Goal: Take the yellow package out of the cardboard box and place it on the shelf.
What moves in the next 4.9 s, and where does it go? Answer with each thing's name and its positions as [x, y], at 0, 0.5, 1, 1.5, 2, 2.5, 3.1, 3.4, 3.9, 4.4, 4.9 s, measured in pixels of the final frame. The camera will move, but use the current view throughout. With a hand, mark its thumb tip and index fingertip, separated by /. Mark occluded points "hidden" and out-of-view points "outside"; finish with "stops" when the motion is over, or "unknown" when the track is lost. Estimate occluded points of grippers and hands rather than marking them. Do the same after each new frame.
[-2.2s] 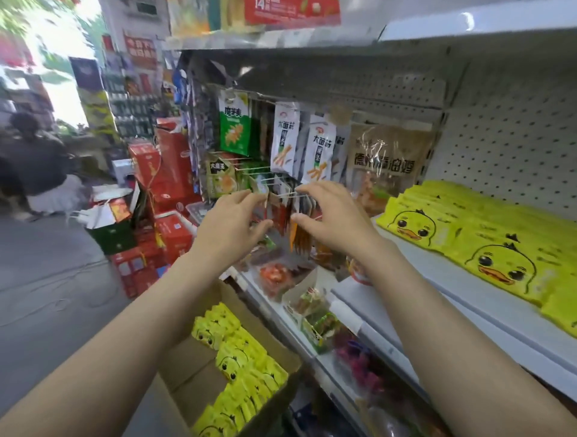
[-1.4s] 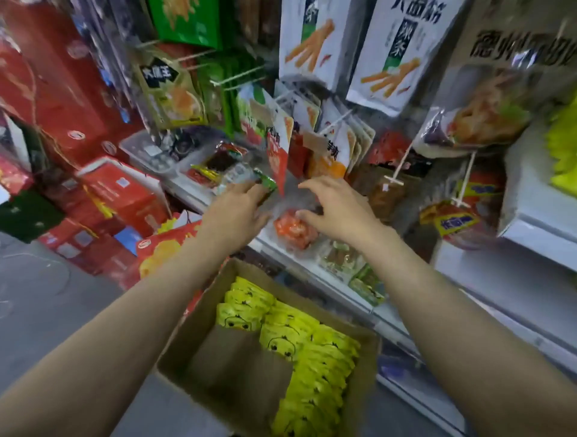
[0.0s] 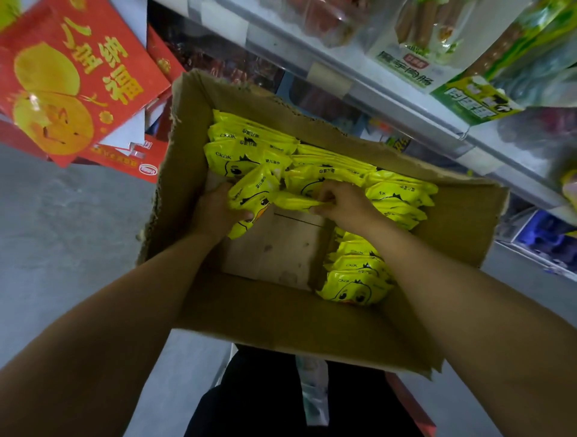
yellow duck wipes pack: [252, 198] [288, 218] outside hidden hidden hidden hidden hidden hidden hidden hidden
yellow duck wipes pack: [299, 201] [367, 220] outside outside hidden hidden hidden hidden hidden hidden hidden
left hand: [254, 217]/[239, 189] [290, 233]/[281, 210] outside unknown
right hand: [312, 211]/[320, 205] [371, 216]/[386, 216] outside outside unknown

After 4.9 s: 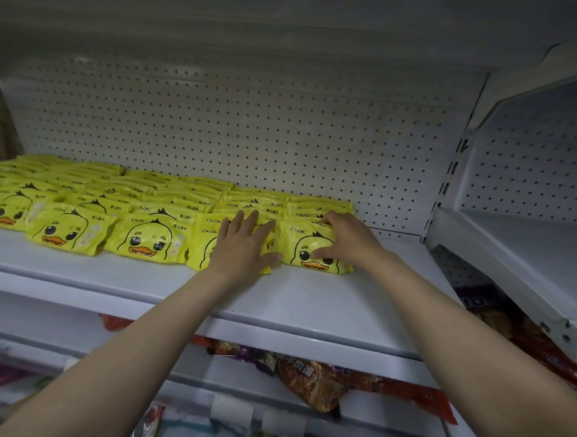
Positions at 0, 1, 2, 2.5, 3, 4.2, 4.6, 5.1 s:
left hand: [280, 253]/[272, 217] outside outside outside outside outside outside outside
right hand: [310, 258]/[321, 222] outside/[12, 187] outside outside outside outside outside outside

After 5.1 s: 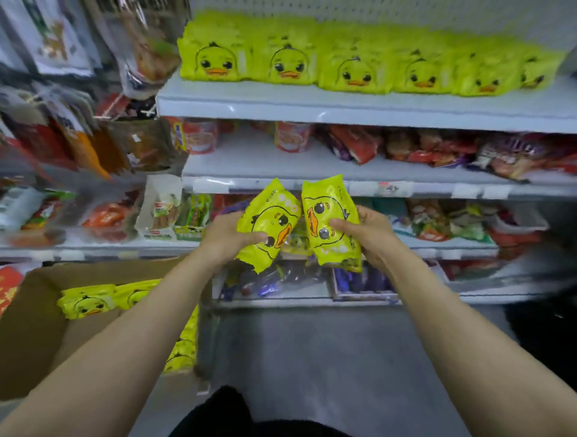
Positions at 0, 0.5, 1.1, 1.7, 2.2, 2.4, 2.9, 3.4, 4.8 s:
yellow duck wipes pack: [269, 225] [407, 148] [484, 104] [509, 100] [527, 93] [525, 94] [520, 90] [525, 89] hidden
yellow duck wipes pack: [331, 221] [490, 152] [573, 86] [548, 75] outside outside outside outside hidden
left hand: [266, 238]/[262, 227] [417, 153]/[412, 135] [511, 89]/[496, 70] [543, 85]/[532, 78] [567, 74]/[556, 68] [531, 72]/[524, 56] [500, 89]/[501, 55] [504, 87]/[500, 53] [184, 123]/[138, 84]
right hand: [329, 228]/[333, 218] [487, 156]/[492, 148] [573, 91]/outside [537, 80]/[531, 59] [564, 88]/[555, 75] [561, 90]/[551, 66] [550, 91]/[550, 63] [552, 84]/[544, 55] [220, 103]/[199, 69]

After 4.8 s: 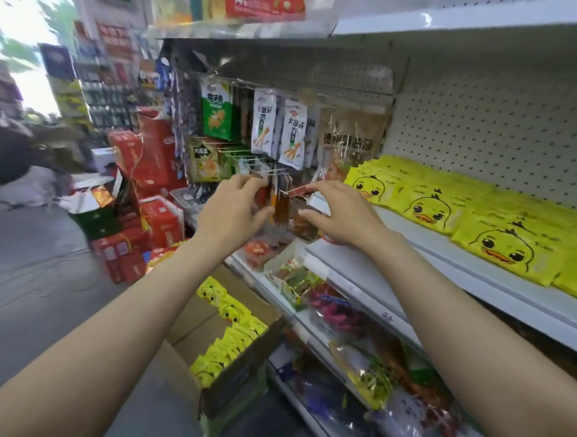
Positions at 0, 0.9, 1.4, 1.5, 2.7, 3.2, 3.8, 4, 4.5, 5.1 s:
yellow duck wipes pack: [209, 291] [209, 291] [209, 291] [209, 291] [197, 311] [203, 295] [283, 307] [345, 331] outside outside
yellow duck wipes pack: [233, 311] [233, 311] [233, 311] [230, 311] [220, 316] [233, 301] [328, 333] [417, 365] outside outside
left hand: [272, 209]/[264, 182] [205, 209]/[206, 198] [199, 278]/[203, 273] [201, 284]/[206, 277] [195, 302]/[190, 296] [202, 280]/[201, 282] [278, 290]/[283, 296] [328, 337]/[345, 333] outside outside
right hand: [302, 208]/[307, 186] [218, 209]/[225, 202] [217, 291]/[225, 290] [221, 298]/[230, 296] [222, 304]/[225, 306] [232, 290]/[236, 293] [316, 321]/[333, 325] [395, 357]/[412, 360] outside outside

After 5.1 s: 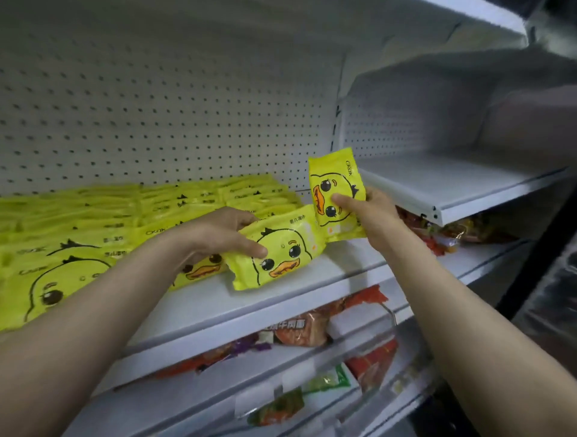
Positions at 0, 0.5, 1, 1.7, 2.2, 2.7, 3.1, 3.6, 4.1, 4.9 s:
yellow duck wipes pack: [276, 248] [315, 235] [337, 214] [344, 193] [344, 176] [320, 190] [319, 188] [315, 184] [315, 184] [355, 197]
yellow duck wipes pack: [338, 194] [326, 194] [304, 188] [311, 178] [305, 175] [299, 173] [299, 173] hidden hidden hidden
left hand: [267, 255]/[268, 235] [302, 238]/[292, 219] [319, 221]/[305, 204] [319, 201]/[310, 190] [314, 179]/[298, 171] [309, 196]/[287, 188] [306, 196]/[284, 189] [306, 196]/[285, 188] [306, 193]/[282, 188] outside
right hand: [331, 200]/[336, 193] [323, 200]/[325, 189] [302, 194]/[295, 181] [303, 152]/[302, 161] [330, 186]/[327, 170] [312, 197]/[306, 184] [307, 193]/[300, 175] [304, 190]/[298, 173] [302, 188]/[299, 170] [65, 242]/[56, 197]

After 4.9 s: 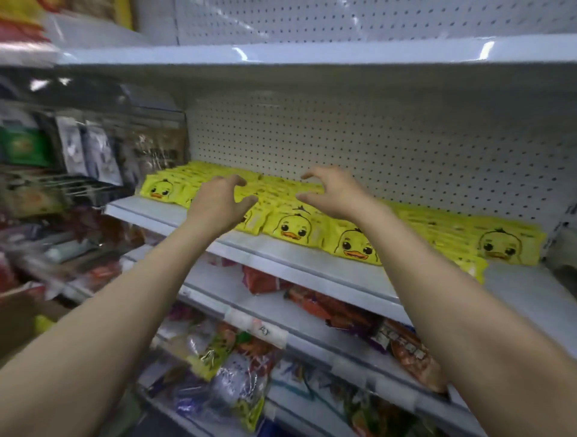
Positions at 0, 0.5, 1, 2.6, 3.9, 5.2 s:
yellow duck wipes pack: hidden hidden outside outside outside [263, 302]
yellow duck wipes pack: hidden hidden outside outside [103, 368] [337, 299]
left hand: [255, 197]/[243, 184] [59, 228]/[46, 211] outside [21, 401]/[23, 391] [14, 385]/[24, 388] [215, 302]/[226, 294]
right hand: [297, 194]/[303, 177] [102, 217]/[113, 195] outside/[8, 186] [42, 399]/[53, 397] [59, 331]/[81, 332] [268, 300]/[304, 294]

